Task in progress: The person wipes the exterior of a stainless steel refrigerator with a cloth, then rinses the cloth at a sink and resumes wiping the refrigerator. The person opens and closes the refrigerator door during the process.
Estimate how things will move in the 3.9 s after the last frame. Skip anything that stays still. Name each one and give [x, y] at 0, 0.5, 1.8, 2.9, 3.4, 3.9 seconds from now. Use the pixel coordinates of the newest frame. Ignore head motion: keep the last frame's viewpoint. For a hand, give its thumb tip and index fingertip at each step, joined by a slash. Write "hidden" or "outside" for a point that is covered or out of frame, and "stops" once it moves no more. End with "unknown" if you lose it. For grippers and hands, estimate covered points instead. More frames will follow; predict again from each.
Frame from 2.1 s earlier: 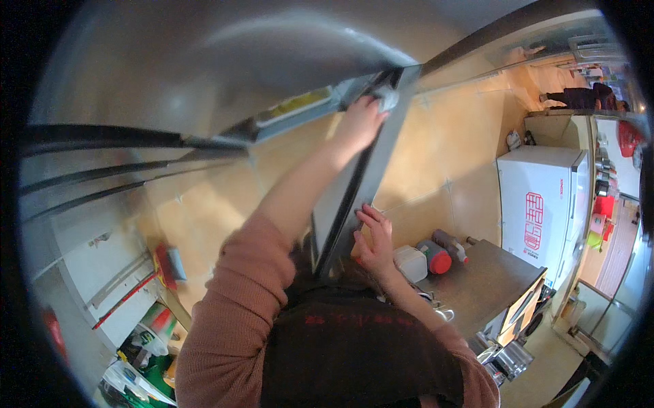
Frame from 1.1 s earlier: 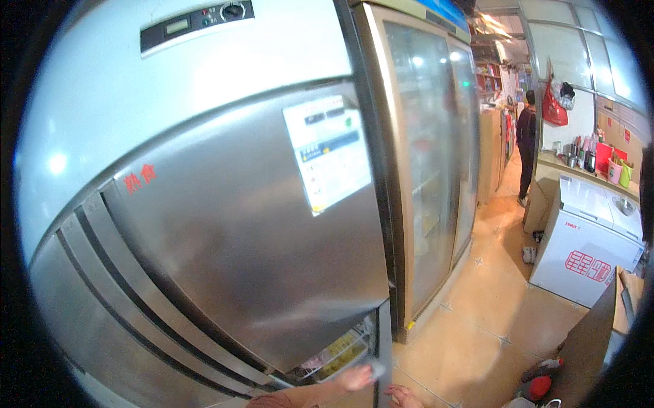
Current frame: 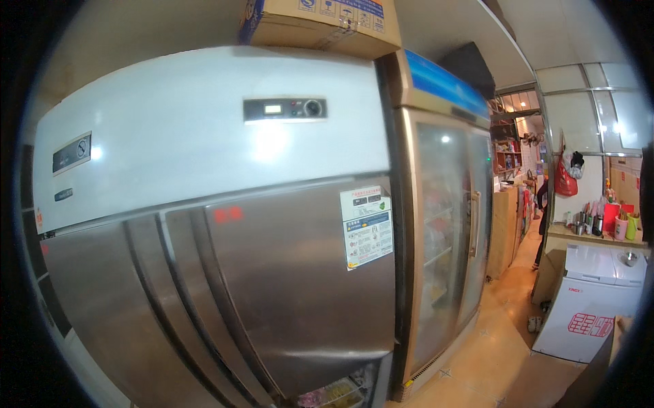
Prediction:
grey cleaning cloth: hidden outside [371, 386] [391, 351] outside outside
stainless steel lower refrigerator door: [382, 382] [368, 402] [369, 400] [369, 401] [370, 400] outside
left hand: [356, 403]/[354, 404] outside outside outside outside outside
right hand: outside outside/[365, 406] [374, 397]/[371, 391] [393, 359]/[391, 358] outside outside

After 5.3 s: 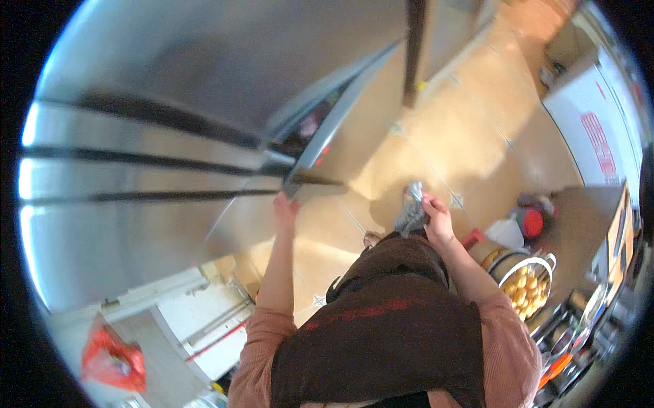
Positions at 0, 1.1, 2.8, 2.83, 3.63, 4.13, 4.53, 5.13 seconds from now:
grey cleaning cloth: [411, 208] [377, 208] [231, 307] [218, 298] [211, 286] [213, 295] [228, 306] [245, 313]
stainless steel lower refrigerator door: [353, 122] [336, 135] stops
stainless steel lower refrigerator door: [243, 222] [261, 252] [257, 279] [252, 278] [228, 267] [250, 295] [253, 293] [256, 287]
left hand: [286, 197]/[288, 193] [292, 257]/[293, 253] [299, 325]/[298, 323] [298, 324]/[298, 320] [285, 321]/[287, 312] [295, 339]/[299, 329] [292, 344]/[298, 336] [301, 343]/[304, 334]
right hand: [424, 198]/[419, 193] [379, 192]/[373, 188] [236, 303]/[236, 306] [221, 292]/[222, 294] [209, 287]/[212, 281] [223, 291]/[217, 295] [234, 301]/[228, 304] [247, 310]/[244, 312]

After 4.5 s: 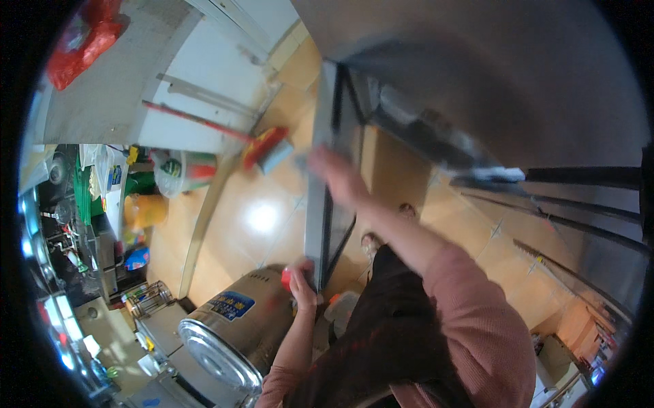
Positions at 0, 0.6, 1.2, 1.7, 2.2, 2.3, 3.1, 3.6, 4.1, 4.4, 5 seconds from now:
grey cleaning cloth: [306, 162] [321, 206] [454, 252] [591, 249] [552, 159] [525, 193] [545, 158] [600, 153] [553, 154] [521, 161] [447, 236]
stainless steel lower refrigerator door: [332, 178] [332, 171] [375, 169] [399, 124] stops
left hand: [295, 270]/[308, 267] [298, 273]/[308, 266] [393, 260]/[396, 253] [418, 247]/[412, 227] [317, 263]/[314, 263] [323, 267]/[318, 267] [311, 256]/[312, 257] [315, 277]/[313, 281] [308, 267]/[309, 265] [318, 277]/[319, 276] [311, 297]/[314, 298]
right hand: [323, 171]/[311, 162] [329, 208]/[320, 202] [458, 254]/[456, 247] [594, 266]/[604, 256] [545, 185]/[547, 167] [536, 191]/[541, 182] [534, 144]/[555, 155] [581, 150]/[617, 154] [560, 156]/[582, 146] [507, 174]/[527, 159] [455, 229]/[452, 222]

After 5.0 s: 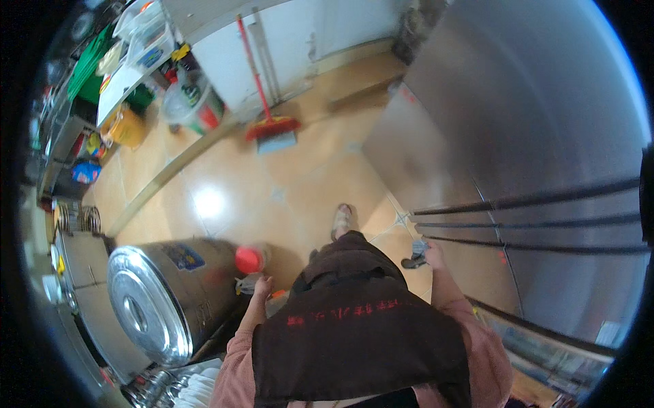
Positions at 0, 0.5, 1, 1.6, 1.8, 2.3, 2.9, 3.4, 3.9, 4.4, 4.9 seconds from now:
grey cleaning cloth: [417, 254] [378, 175] [212, 147] [102, 171] [86, 167] [63, 172] [44, 158] [52, 124] [61, 116] [66, 111] hidden
left hand: [272, 277]/[273, 280] [258, 229]/[259, 233] [244, 258]/[250, 263] [129, 205]/[131, 208] [122, 219]/[123, 224] [81, 209]/[87, 213] [39, 164]/[45, 155] [50, 125]/[53, 121] [59, 113]/[63, 111] stops
right hand: [426, 249]/[424, 244] [379, 166]/[375, 161] [213, 139]/[212, 138] [101, 151]/[101, 158] [85, 154]/[85, 161] [63, 164]/[63, 169] [49, 132]/[50, 131] [49, 109]/[48, 104] [51, 107]/[52, 102] [60, 112]/[63, 110] [61, 117]/[63, 115]

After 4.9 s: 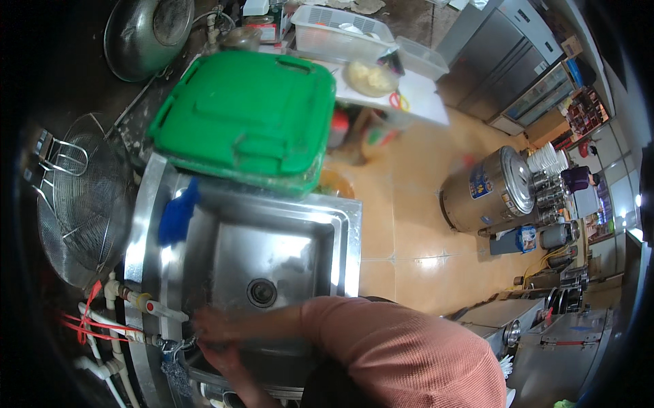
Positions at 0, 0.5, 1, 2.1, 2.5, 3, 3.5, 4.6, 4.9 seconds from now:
grey cleaning cloth: hidden hidden hidden [222, 331] [213, 328] [203, 327] [216, 321] [215, 316] [226, 319]
left hand: [206, 338]/[206, 325] [219, 328]/[218, 319] [203, 341]/[206, 327] [211, 338]/[213, 327] [201, 337]/[205, 324] [197, 335]/[209, 322] [209, 333]/[215, 325] [206, 335]/[207, 327] [212, 329]/[217, 321]
right hand: [204, 336]/[201, 328] [202, 334]/[203, 327] [193, 319]/[196, 319] [197, 307]/[203, 306] [212, 360]/[212, 351] [206, 338]/[208, 335] [198, 301]/[205, 303] [213, 342]/[212, 336] [213, 296]/[216, 293]

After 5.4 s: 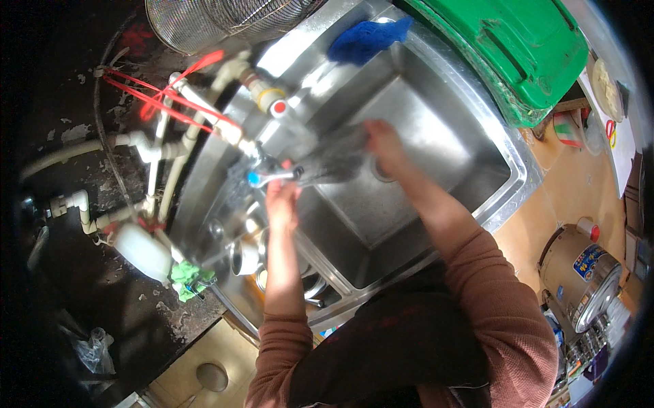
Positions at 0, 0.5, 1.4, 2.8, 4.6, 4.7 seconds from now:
grey cleaning cloth: [332, 159] [319, 164] [324, 163] [330, 162] stops
left hand: [294, 178]/[287, 163] [282, 178]/[276, 164] [303, 169]/[315, 162] [314, 170]/[322, 166] [318, 170]/[332, 162] [319, 170]/[332, 162]
right hand: [361, 126]/[362, 122] [340, 160]/[343, 152] [327, 145]/[330, 148] [333, 136]/[337, 138] [311, 196]/[315, 193] [316, 185]/[320, 182]

